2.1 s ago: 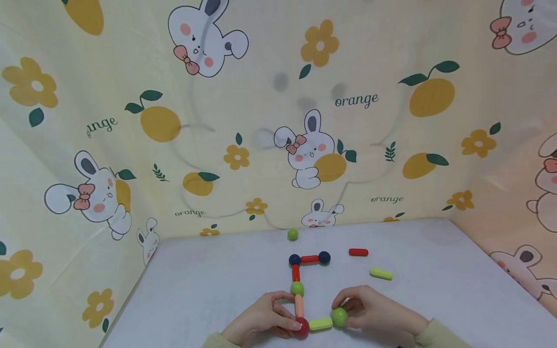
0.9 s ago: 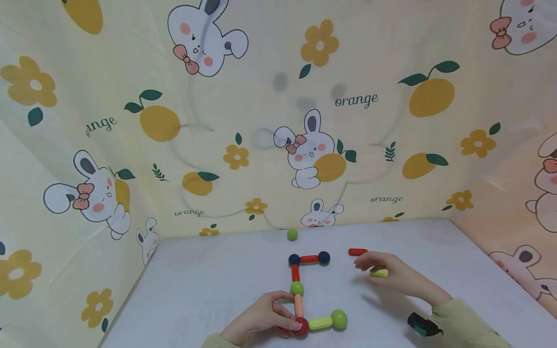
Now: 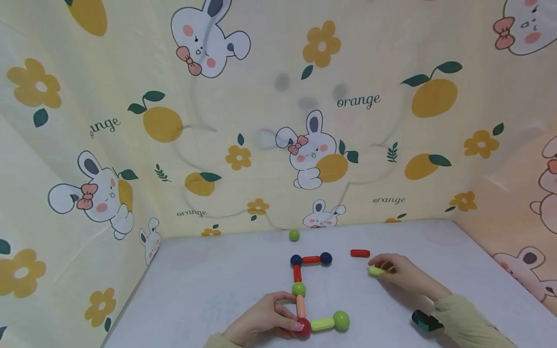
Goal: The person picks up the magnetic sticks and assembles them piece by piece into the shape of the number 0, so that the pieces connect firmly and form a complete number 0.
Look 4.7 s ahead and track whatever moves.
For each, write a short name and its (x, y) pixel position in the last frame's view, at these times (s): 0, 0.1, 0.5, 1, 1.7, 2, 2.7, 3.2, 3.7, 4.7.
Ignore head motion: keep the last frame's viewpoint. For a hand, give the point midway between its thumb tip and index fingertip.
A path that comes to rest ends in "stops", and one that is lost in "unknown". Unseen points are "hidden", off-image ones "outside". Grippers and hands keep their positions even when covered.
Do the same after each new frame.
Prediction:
light green magnetic stick: (377, 272) (373, 270) (349, 282) (335, 295) stops
right hand: (376, 271) (372, 269) (348, 275) (335, 287) (337, 292) (338, 292) stops

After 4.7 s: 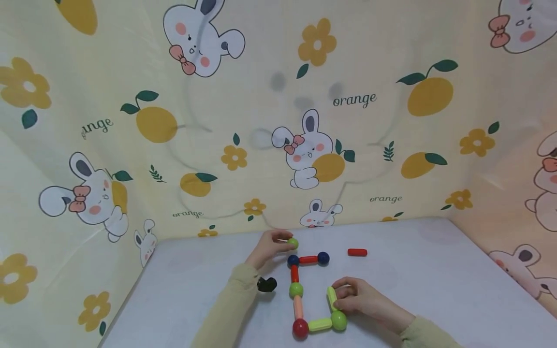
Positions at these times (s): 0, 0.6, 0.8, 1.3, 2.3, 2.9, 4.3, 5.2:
green magnetic ball: (292, 244) (306, 264) (315, 272) (326, 280) stops
left hand: (299, 240) (312, 260) (320, 268) (331, 276) (319, 269) (300, 273) (301, 284) (301, 284)
right hand: (337, 295) (337, 294) (337, 294) (337, 294) (337, 290) (336, 290) (361, 246) (355, 245)

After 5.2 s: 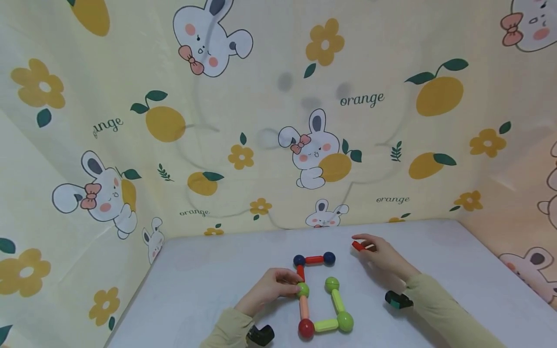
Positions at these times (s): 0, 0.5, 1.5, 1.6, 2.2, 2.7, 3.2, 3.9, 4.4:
red magnetic stick: (359, 247) (337, 256) (329, 266) (329, 266) (329, 266) stops
left hand: (307, 283) (306, 283) (306, 281) (306, 274) (314, 255) (318, 258) (317, 256) (314, 259) (312, 257)
right hand: (361, 246) (339, 252) (331, 264) (331, 264) (333, 264) (333, 265) (335, 267) stops

